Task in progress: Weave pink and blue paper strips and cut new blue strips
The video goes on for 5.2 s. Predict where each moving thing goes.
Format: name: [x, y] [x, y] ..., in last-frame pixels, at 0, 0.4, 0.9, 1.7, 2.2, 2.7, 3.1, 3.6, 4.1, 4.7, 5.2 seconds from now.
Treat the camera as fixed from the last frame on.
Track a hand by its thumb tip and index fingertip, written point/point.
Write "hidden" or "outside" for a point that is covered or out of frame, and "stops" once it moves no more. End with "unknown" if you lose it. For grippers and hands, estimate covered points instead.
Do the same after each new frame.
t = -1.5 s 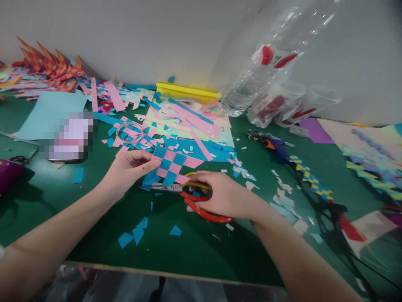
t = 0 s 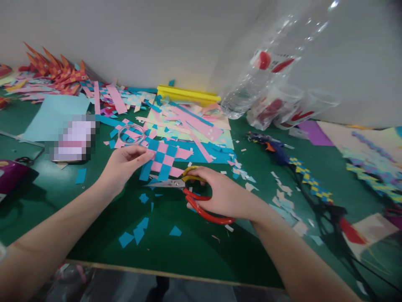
scissors with red and yellow handles: [187, 186] [187, 186] [187, 190] [189, 193] [189, 198] [212, 143] [212, 145] [215, 151] stops
small pink and blue woven paper piece: [162, 159] [164, 161] [167, 165] [168, 170] [160, 160] [158, 159] [159, 163] [166, 172] [165, 184] [163, 191] [161, 194]
left hand: [153, 155]/[151, 156] [156, 158]/[153, 160] [158, 161]/[156, 162] [162, 166]/[160, 167] [153, 155]/[151, 157] [152, 152]/[151, 155] [155, 155]/[153, 157] [163, 166]/[159, 167] [165, 173]/[163, 175] [170, 181]/[170, 176] [170, 183]/[169, 182]
right hand: [191, 199]/[184, 177] [190, 199]/[182, 178] [188, 201]/[183, 187] [192, 208]/[185, 194] [196, 208]/[189, 195] [216, 153]/[220, 143] [214, 154]/[219, 145] [187, 175]/[184, 160] [180, 182]/[179, 178] [179, 185]/[177, 182] [175, 189]/[175, 186]

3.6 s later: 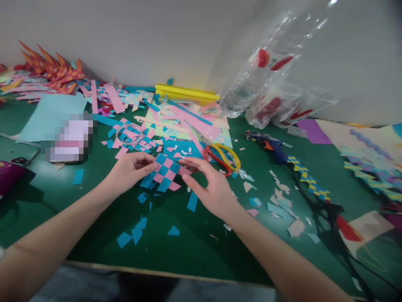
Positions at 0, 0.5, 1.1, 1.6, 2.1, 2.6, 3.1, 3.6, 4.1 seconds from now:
small pink and blue woven paper piece: [164, 172] [164, 184] [162, 191] [159, 194] [159, 189] [156, 186] [158, 184] stops
left hand: [161, 166]/[157, 167] [163, 173]/[162, 175] [168, 181]/[168, 176] [168, 183]/[167, 182] [164, 173]/[164, 168] [158, 170]/[161, 166] [160, 168]/[160, 166] [161, 170]/[161, 169] [162, 172]/[162, 168]
right hand: [185, 175]/[183, 160] [178, 182]/[177, 178] [177, 185]/[175, 182] [173, 189]/[173, 186] [169, 180]/[169, 180] [160, 173]/[162, 172] [168, 172]/[165, 164] [167, 172]/[165, 169] [167, 170]/[169, 175]

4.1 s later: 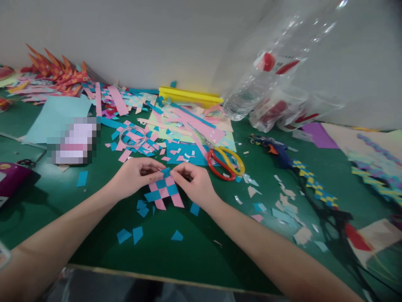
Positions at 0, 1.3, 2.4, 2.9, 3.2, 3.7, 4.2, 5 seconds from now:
small pink and blue woven paper piece: [164, 187] [163, 184] [162, 185] [162, 188] [160, 187] [160, 190] [159, 182] [153, 187]
left hand: [166, 175]/[166, 171] [163, 175]/[161, 173] [163, 170]/[162, 171] [165, 173]/[163, 173] [164, 171]/[162, 172] [163, 174]/[163, 173] [149, 153]/[150, 155] [143, 152]/[144, 151]
right hand: [170, 173]/[173, 178] [169, 174]/[172, 177] [169, 176]/[174, 180] [167, 179]/[172, 182] [166, 178]/[172, 181] [165, 179]/[169, 182] [169, 175]/[171, 180] [172, 180]/[169, 169]

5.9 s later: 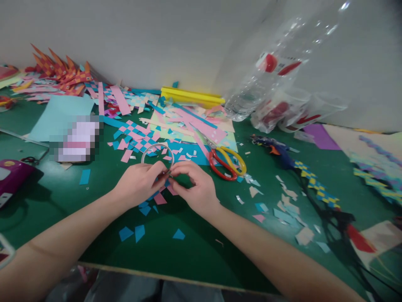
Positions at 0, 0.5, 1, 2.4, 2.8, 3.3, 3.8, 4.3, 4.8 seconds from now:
thin roll of tape: [157, 159] [159, 167] [132, 124] [137, 132] stops
left hand: [166, 175]/[163, 175] [165, 176]/[165, 179] [140, 144]/[143, 135] [165, 172]/[165, 175] [161, 172]/[156, 165] [160, 177]/[154, 170] [160, 178]/[160, 165] [162, 182]/[158, 173] [161, 178]/[159, 168]
right hand: [175, 178]/[172, 177] [174, 177]/[175, 184] [169, 195]/[162, 200] [172, 174]/[170, 175] [180, 165]/[178, 166] [186, 168]/[183, 164] [181, 170]/[179, 167] [181, 171]/[178, 168] [177, 175]/[177, 173]

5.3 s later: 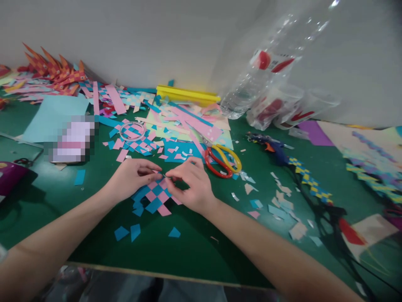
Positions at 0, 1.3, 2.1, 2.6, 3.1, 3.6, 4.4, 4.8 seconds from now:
small pink and blue woven paper piece: [155, 193] [159, 192] [155, 188] [154, 185] [157, 191] [157, 188] [161, 186] [161, 185]
left hand: [164, 176]/[161, 173] [161, 175]/[166, 169] [159, 171]/[161, 161] [156, 169]/[159, 158] [162, 175]/[162, 171] [162, 169]/[161, 172] [161, 167]/[159, 173] [161, 171]/[159, 174]
right hand: [169, 177]/[167, 180] [168, 173]/[166, 178] [160, 185]/[158, 173] [166, 173]/[166, 168] [165, 176]/[166, 179] [163, 178]/[164, 180] [165, 176]/[164, 175] [163, 180]/[162, 174]

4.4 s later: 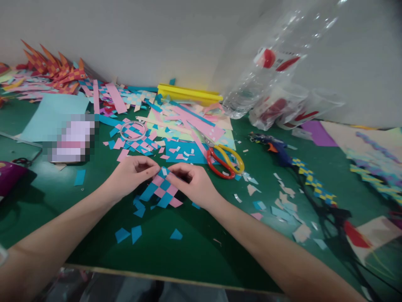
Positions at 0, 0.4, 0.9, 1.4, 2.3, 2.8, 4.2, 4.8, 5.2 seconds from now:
small pink and blue woven paper piece: [162, 187] [163, 186] [171, 153] [178, 151] stops
left hand: [163, 168]/[160, 173] [163, 172]/[160, 175] [156, 158]/[153, 161] [162, 165]/[159, 167] [168, 175]/[167, 177] stops
right hand: [167, 177]/[166, 176] [165, 181]/[164, 174] [176, 175]/[173, 168] [173, 171]/[168, 167] [170, 172]/[171, 177] [170, 173]/[171, 178] [171, 174]/[171, 181] stops

